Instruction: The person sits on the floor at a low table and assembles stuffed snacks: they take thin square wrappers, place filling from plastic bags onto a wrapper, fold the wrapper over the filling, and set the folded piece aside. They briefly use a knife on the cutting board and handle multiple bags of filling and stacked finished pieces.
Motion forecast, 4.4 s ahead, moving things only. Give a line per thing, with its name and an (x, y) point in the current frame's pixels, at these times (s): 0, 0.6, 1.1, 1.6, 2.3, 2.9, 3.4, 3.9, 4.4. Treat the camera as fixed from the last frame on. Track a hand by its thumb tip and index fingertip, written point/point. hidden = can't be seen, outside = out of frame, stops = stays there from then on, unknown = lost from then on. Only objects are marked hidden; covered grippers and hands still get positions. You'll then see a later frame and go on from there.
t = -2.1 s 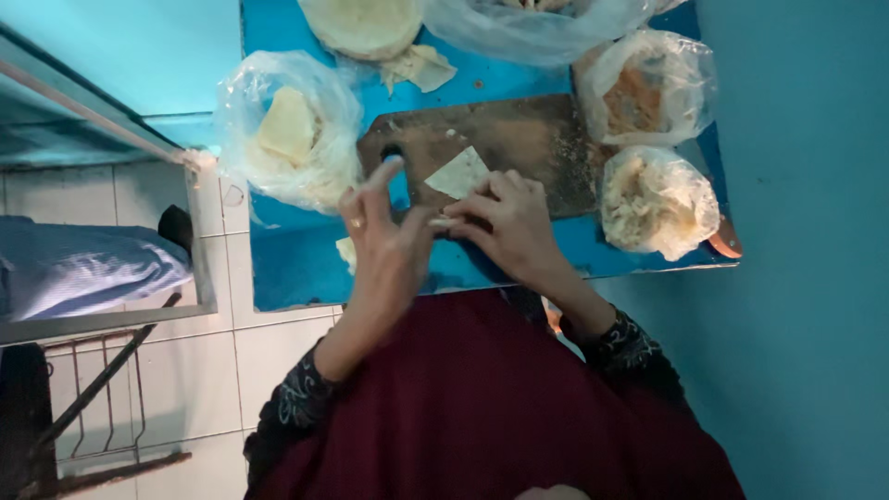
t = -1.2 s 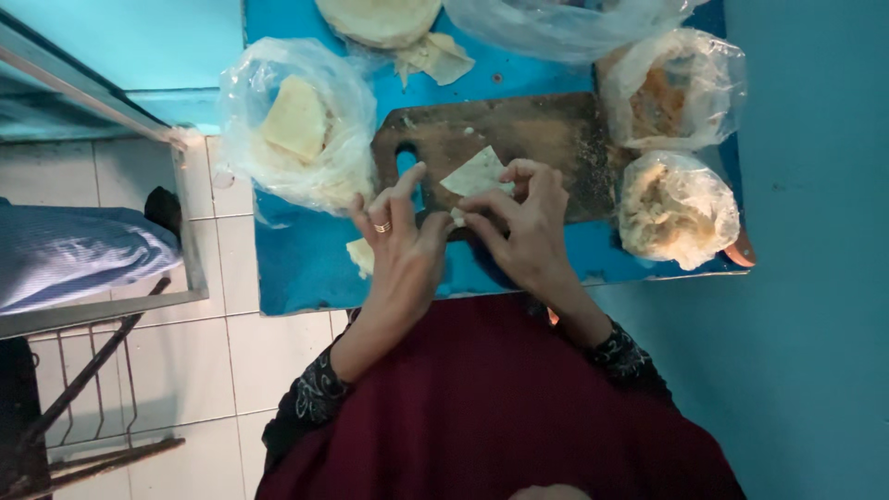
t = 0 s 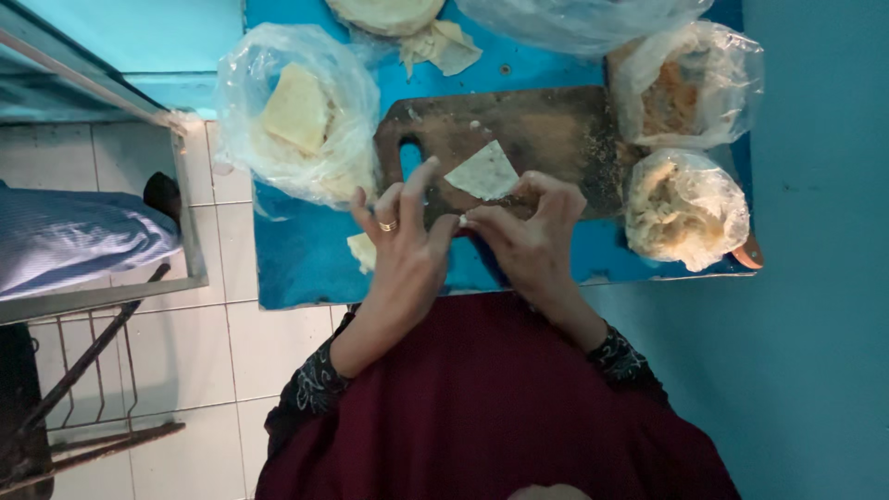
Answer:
small rolled pastry snack: (463, 221) (451, 197) (613, 151) hidden hidden hidden hidden hidden hidden
thin pastry wrapper for a small roll: (483, 174) (483, 174) (483, 174) (483, 174) (483, 174) (483, 174) (483, 174) (483, 174) (415, 357)
left hand: (451, 228)/(446, 224) (438, 199)/(438, 187) (428, 222)/(441, 186) unknown
right hand: (471, 222)/(475, 213) (463, 207)/(462, 189) (632, 168)/(635, 152) (697, 197)/(699, 166) (809, 412)/(814, 389) (648, 312)/(647, 298) (629, 295)/(636, 278) (658, 344)/(677, 335) (425, 361)/(433, 360)

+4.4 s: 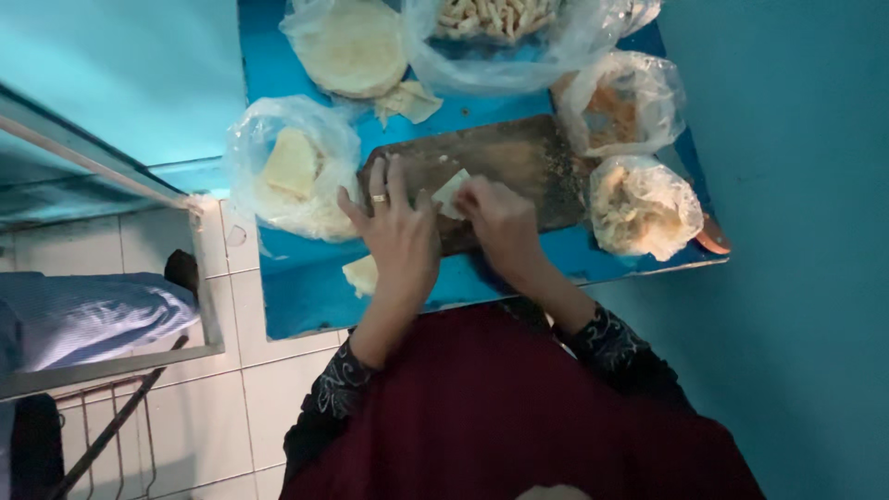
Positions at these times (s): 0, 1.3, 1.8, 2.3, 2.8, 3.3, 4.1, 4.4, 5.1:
thin pastry wrapper for a small roll: (451, 194) (485, 189) (484, 190) (484, 191) (486, 190) (488, 215) stops
left hand: (428, 200)/(416, 191) (471, 177)/(475, 148) (469, 188)/(470, 176) (464, 198)/(458, 184) (469, 207)/(471, 183) (477, 215)/(470, 208) (473, 208)/(469, 199) (477, 198)/(468, 186) (477, 198)/(473, 188)
right hand: (459, 202)/(466, 194) (505, 172)/(515, 154) (499, 178)/(507, 165) (492, 190)/(497, 170) (493, 202)/(495, 189) (496, 211)/(499, 201) (493, 205)/(498, 197) (492, 204)/(494, 192) (493, 192)/(495, 183)

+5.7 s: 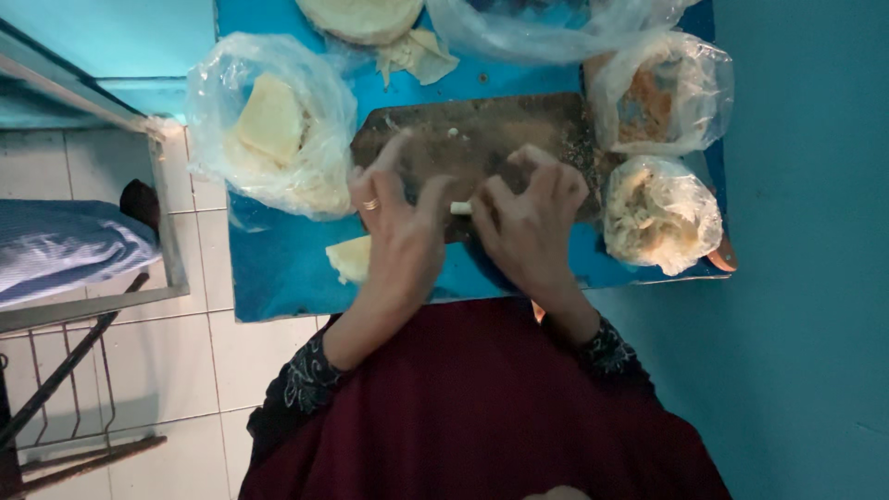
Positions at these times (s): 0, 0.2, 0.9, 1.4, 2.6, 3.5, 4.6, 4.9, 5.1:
thin pastry wrapper for a small roll: (461, 208) (460, 203) (440, 231) (444, 213) (473, 151) (556, 44) stops
kitchen knife with brown handle: (722, 254) (722, 254) (722, 254) (722, 254) (722, 254) hidden (523, 250) (526, 220) (461, 251)
left hand: (429, 210)/(448, 181) (424, 215)/(440, 200) (440, 256)/(436, 231) (433, 245)/(429, 232) (461, 236)/(450, 192) (417, 261)/(415, 232) (422, 291)/(406, 259) stops
right hand: (475, 196)/(487, 193) (471, 192)/(485, 185) (457, 255)/(466, 243) (457, 249)/(452, 220) (508, 174)/(513, 135) (713, 248)/(741, 211) (588, 343)/(584, 311) (573, 306)/(563, 270) (543, 317)/(525, 287)

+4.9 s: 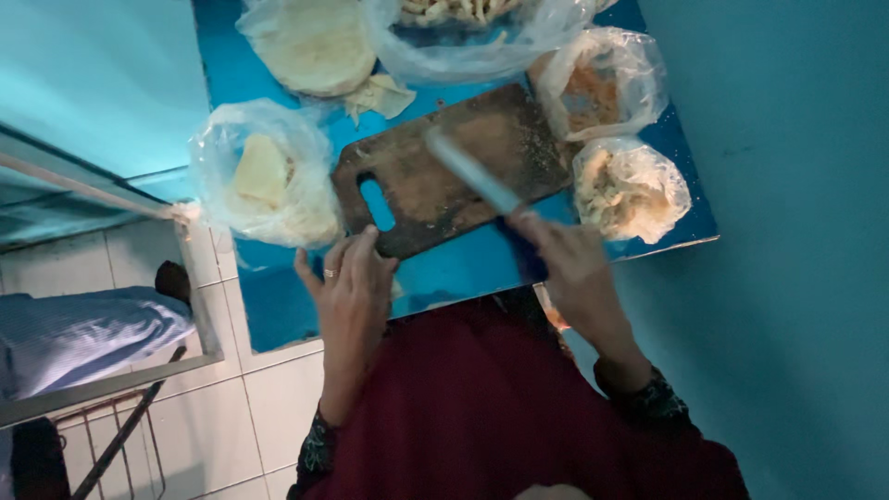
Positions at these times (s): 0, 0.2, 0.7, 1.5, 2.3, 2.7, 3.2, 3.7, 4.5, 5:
kitchen knife with brown handle: (486, 183) (427, 219) (427, 216) (466, 208) (491, 212) (516, 189) (525, 187) (688, 149) (712, 194) (712, 194)
plastic bag of brown filling: (600, 86) (600, 86) (600, 86) (600, 86) (600, 86) (600, 86) (600, 86) (600, 86) (600, 86) (619, 71)
left hand: (395, 262)/(372, 229) (391, 259)/(370, 230) (395, 265)/(361, 230) (385, 264)/(354, 228) (386, 269)/(355, 228) (384, 268)/(355, 233) (382, 267)/(360, 237) (409, 256)/(389, 223) (615, 95)/(597, 77) (660, 30)/outside
right hand: (542, 251)/(521, 215) (512, 263)/(484, 232) (508, 262)/(482, 230) (530, 261)/(515, 232) (560, 272)/(538, 242) (568, 265)/(552, 230) (585, 254)/(579, 221) (713, 173)/(716, 145) (740, 92)/(750, 45) (681, 80)/(705, 18)

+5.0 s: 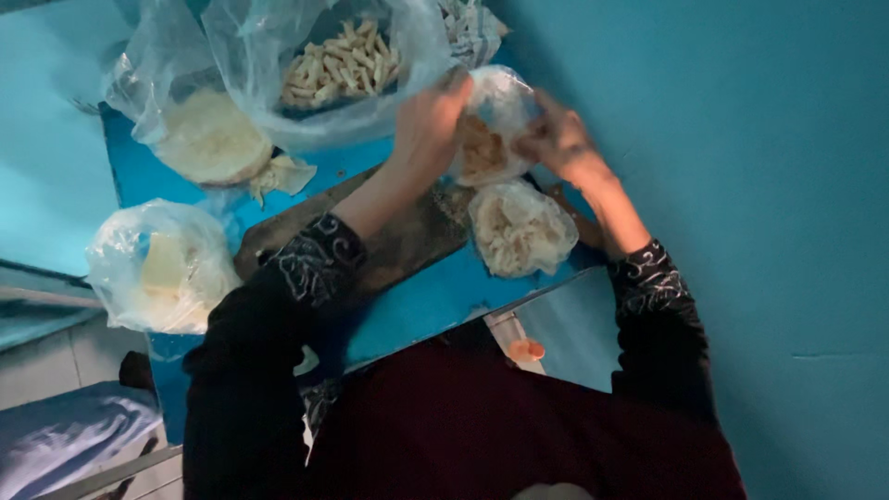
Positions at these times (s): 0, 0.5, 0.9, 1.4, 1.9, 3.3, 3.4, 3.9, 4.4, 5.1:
plastic bag of brown filling: (489, 128) (477, 141) stops
stack of cut pastry wrappers: (164, 261) (164, 261) (164, 261) (164, 261) (177, 267) (383, 237) (354, 263) (322, 282) (328, 294) (267, 328)
left hand: (462, 106)/(478, 77) (436, 129)/(433, 97) (332, 263)/(315, 241) (103, 355)/(102, 346) (106, 376)/(93, 365) (266, 329)/(257, 298) (267, 320)/(262, 284) (247, 309)/(283, 296) (285, 317)/(289, 307) (196, 354)/(206, 336)
right hand: (513, 140)/(521, 83) (508, 157)/(515, 95) (504, 167)/(502, 117) (174, 324)/(137, 318) (64, 305)/(75, 290) (340, 248)/(344, 231) (318, 270)/(313, 247) (297, 308)/(284, 292) (317, 300)/(314, 294) (307, 273)/(283, 267)

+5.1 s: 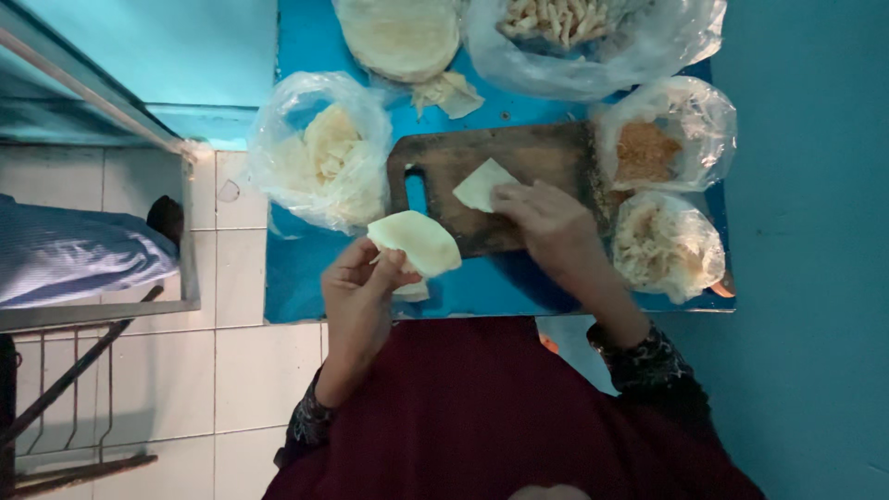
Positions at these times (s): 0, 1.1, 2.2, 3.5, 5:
stack of cut pastry wrappers: (415, 242) (458, 236) (437, 239) (347, 177) (347, 177)
left hand: (398, 249)/(403, 234) (462, 256)/(458, 243) (427, 254)/(420, 234) (346, 196)/(330, 161) (457, 241)/(465, 217)
right hand: (516, 214)/(501, 200) (487, 255)/(497, 232) (493, 267)/(510, 231) (605, 245)/(599, 207) (616, 261)/(612, 251)

